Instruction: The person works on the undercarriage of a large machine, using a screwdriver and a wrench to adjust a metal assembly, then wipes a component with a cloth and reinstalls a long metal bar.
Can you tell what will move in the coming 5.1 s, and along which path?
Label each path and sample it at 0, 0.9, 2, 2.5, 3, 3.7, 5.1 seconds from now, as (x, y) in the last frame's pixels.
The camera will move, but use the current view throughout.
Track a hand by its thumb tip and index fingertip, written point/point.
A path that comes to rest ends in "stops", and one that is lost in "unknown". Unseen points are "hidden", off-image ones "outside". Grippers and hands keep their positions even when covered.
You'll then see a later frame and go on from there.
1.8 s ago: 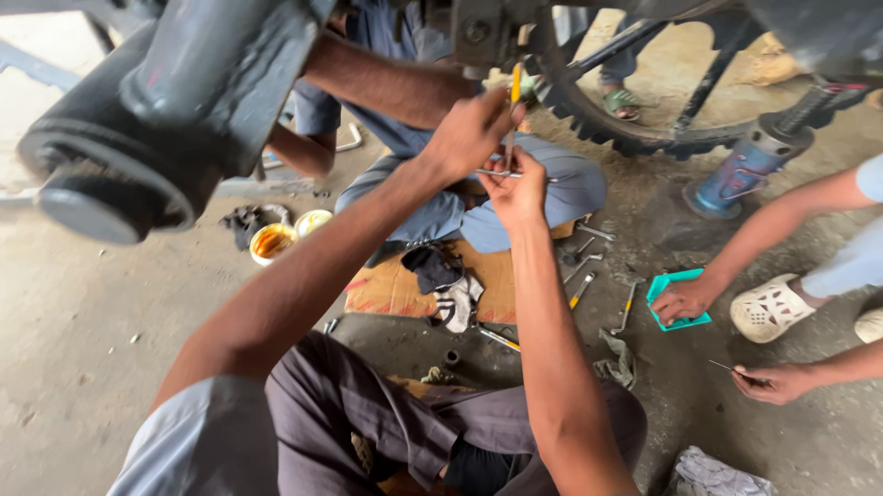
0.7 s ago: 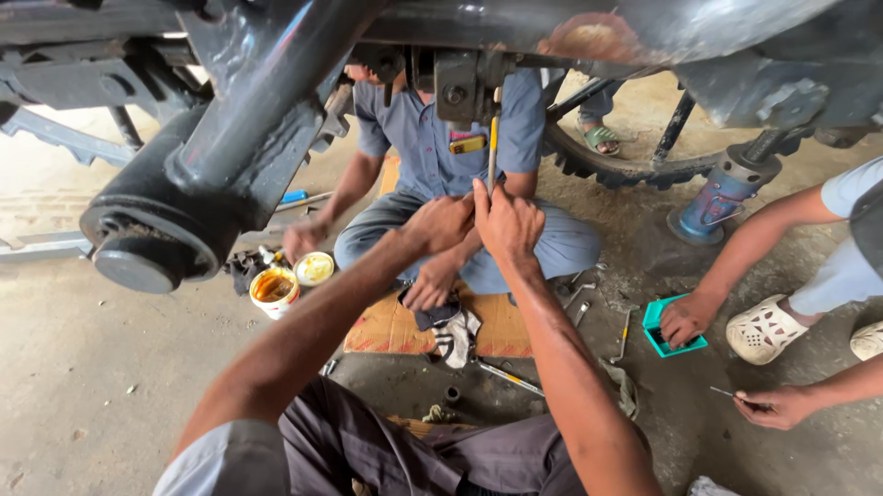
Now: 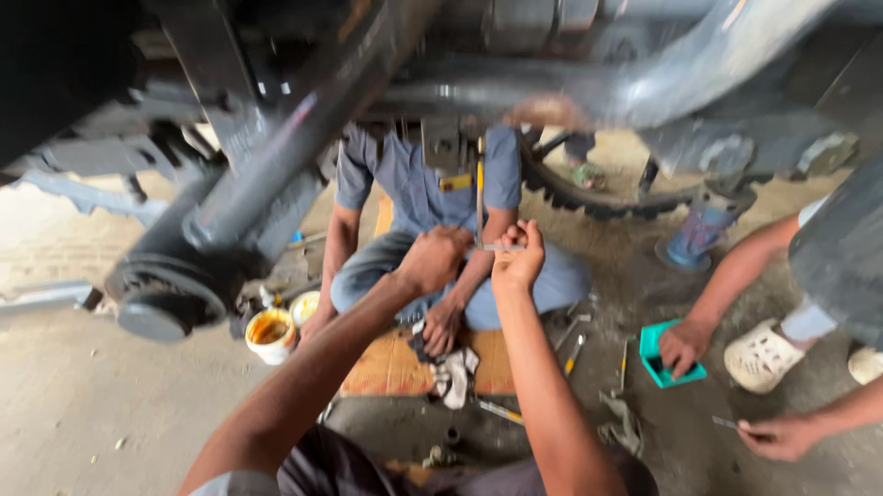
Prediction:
T-handle socket wrench with yellow band: (480, 196) (480, 197) (493, 220) (488, 229) (488, 226) stops
left hand: (464, 251)/(465, 243) (474, 260)/(457, 244) (499, 239)/(490, 234) (498, 243)/(496, 225) (497, 238)/(498, 242) (506, 247)/(505, 235) (485, 300)/(469, 281)
right hand: (537, 221)/(524, 226) (518, 219)/(519, 218) (530, 251)/(531, 259) (537, 279)/(542, 278) (528, 287)/(536, 285) (548, 268)/(555, 269) (545, 259)/(542, 258)

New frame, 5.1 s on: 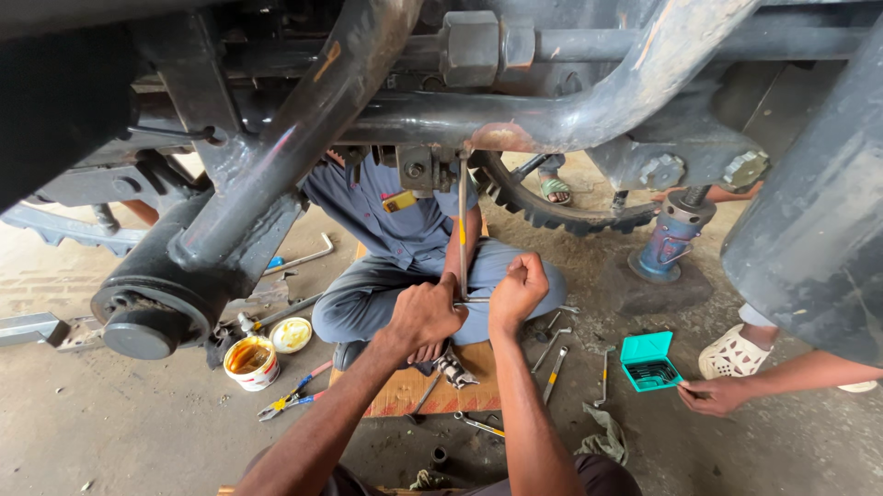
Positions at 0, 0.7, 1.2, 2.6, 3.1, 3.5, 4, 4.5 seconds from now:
left hand: (460, 312)/(445, 294) (454, 304)/(440, 290) (472, 286)/(465, 285) (475, 224)/(475, 235) (480, 271)/(442, 280) (482, 257)/(450, 245) (465, 262)/(442, 277) (471, 280)/(451, 274)
right hand: (517, 269)/(514, 269) (509, 264)/(506, 265) (510, 286)/(516, 283) (506, 266)/(512, 267) (511, 264)/(514, 258) (476, 281)/(481, 264) (480, 276)/(481, 273) (470, 282)/(477, 281)

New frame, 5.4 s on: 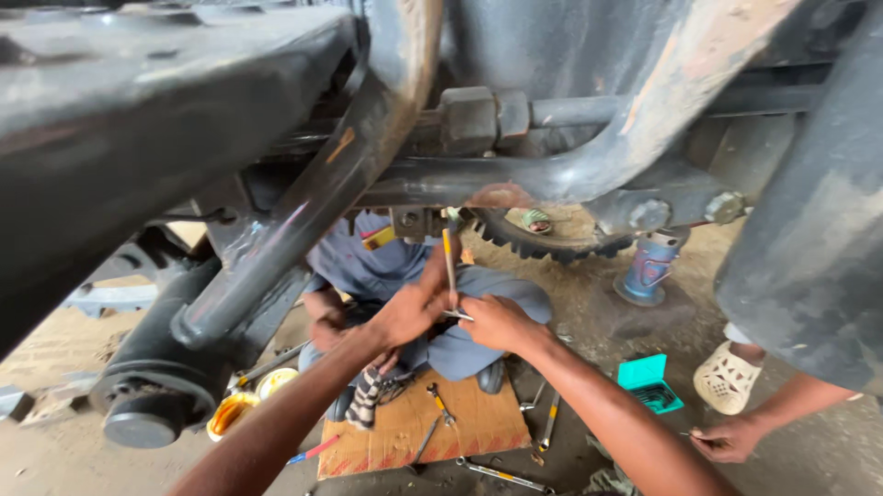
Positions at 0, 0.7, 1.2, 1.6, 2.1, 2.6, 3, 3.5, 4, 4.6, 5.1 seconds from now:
T-handle socket wrench with yellow band: (448, 259) (436, 292) (432, 285) (435, 275) (425, 272) (431, 277) (497, 325) (500, 433) outside outside outside
left hand: (453, 299)/(453, 273) (471, 308)/(461, 313) (467, 290)/(459, 299) (449, 331)/(426, 359) (450, 347)/(411, 356) (453, 354)/(407, 365) (466, 346)/(461, 335) (454, 448)/(448, 441) outside (461, 445)/(452, 443) (593, 244)/(590, 227)
right hand: (464, 323)/(459, 307) (453, 361)/(463, 360) (453, 344)/(465, 349) (448, 327)/(454, 324) (432, 328)/(443, 331) (428, 327)/(439, 327) (446, 403)/(459, 403) (486, 431)/(483, 437) outside (498, 421)/(494, 429) (688, 287)/(678, 279)

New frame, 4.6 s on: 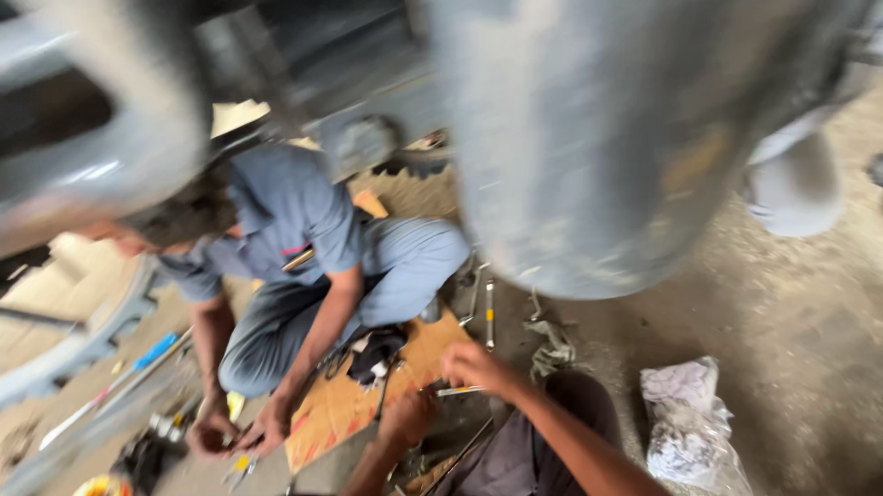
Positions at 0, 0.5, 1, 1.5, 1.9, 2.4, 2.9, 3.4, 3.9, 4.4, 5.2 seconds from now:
left hand: (431, 397)/(424, 399) (442, 167)/(433, 151) (429, 151)/(420, 135) (434, 126)/(423, 111) (436, 121)/(424, 105) (440, 119)/(426, 102) (446, 114)/(432, 95) (446, 113)/(429, 94) (449, 104)/(430, 82) (443, 99)/(423, 76) (442, 97)/(420, 70)
right hand: (451, 363)/(450, 371) (549, 172)/(539, 168) (473, 134)/(473, 119) (449, 137)/(447, 117) (460, 108)/(459, 90) (494, 97)/(468, 80) (494, 99)/(469, 79) (486, 109)/(483, 97) (497, 102)/(495, 89) (497, 94)/(479, 82) (481, 86)/(457, 71)

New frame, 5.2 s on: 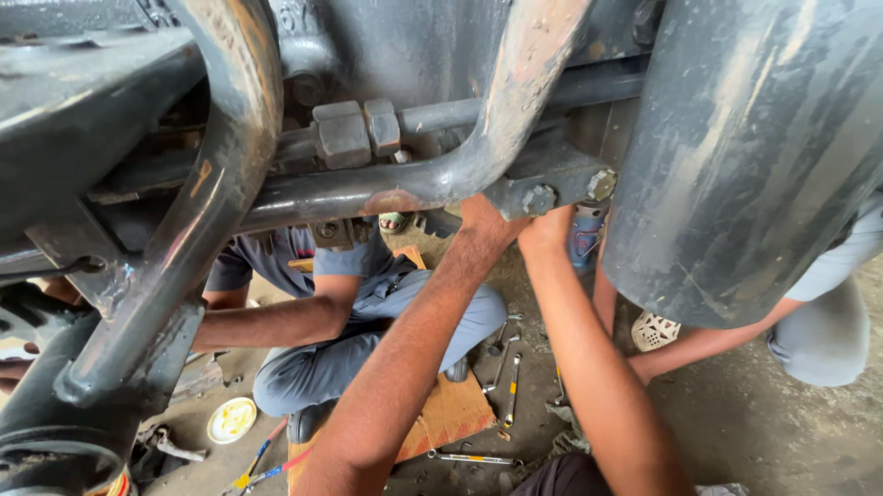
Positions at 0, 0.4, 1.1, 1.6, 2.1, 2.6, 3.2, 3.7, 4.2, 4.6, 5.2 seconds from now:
left hand: (532, 168)/(518, 143) (529, 165)/(514, 139) (510, 161)/(489, 133) (484, 154)/(464, 127) (471, 153)/(482, 131) (513, 171)/(518, 150) (490, 156)/(491, 142) (495, 156)/(495, 136) (505, 154)/(506, 134) (504, 185)/(517, 161) (520, 179)/(522, 174)
right hand: (564, 164)/(545, 148) (567, 167)/(545, 143) (589, 198)/(577, 177) (600, 206)/(589, 194) (621, 186)/(642, 157) (562, 192)/(564, 172) (565, 187)/(554, 183) (546, 167)/(543, 156) (553, 156)/(552, 140) (584, 150)/(581, 152) (565, 158)/(561, 163)

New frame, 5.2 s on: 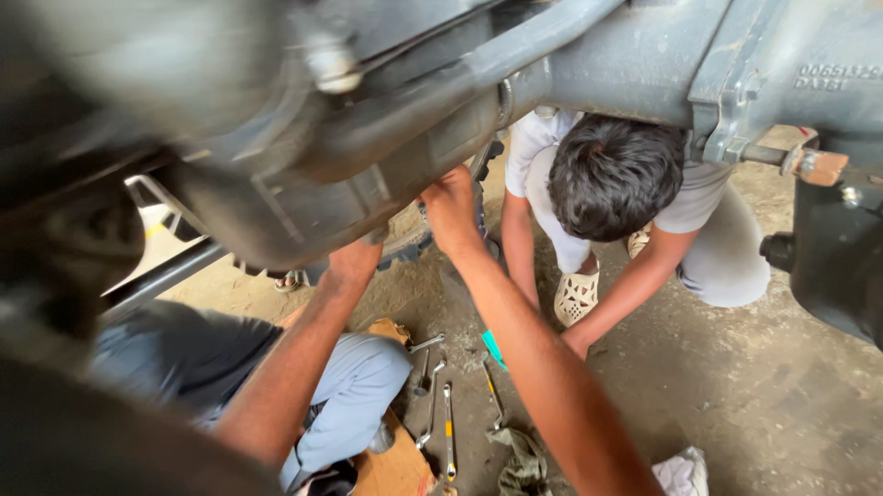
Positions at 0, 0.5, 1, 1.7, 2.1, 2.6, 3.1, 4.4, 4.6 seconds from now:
left hand: (380, 209)/(381, 203) (377, 208)/(381, 200) (385, 206)/(396, 194) (385, 192)/(390, 188) (340, 252)/(339, 228) (330, 285)/(320, 262) (348, 215)/(332, 196) (379, 164)/(361, 140) (373, 160)/(356, 141)
right hand: (411, 178)/(407, 185) (410, 174)/(404, 179) (400, 168)/(400, 187) (412, 155)/(409, 138) (367, 197)/(362, 178) (387, 198)/(375, 180) (514, 189)/(505, 183) (474, 128)/(483, 87) (497, 163)/(494, 140)

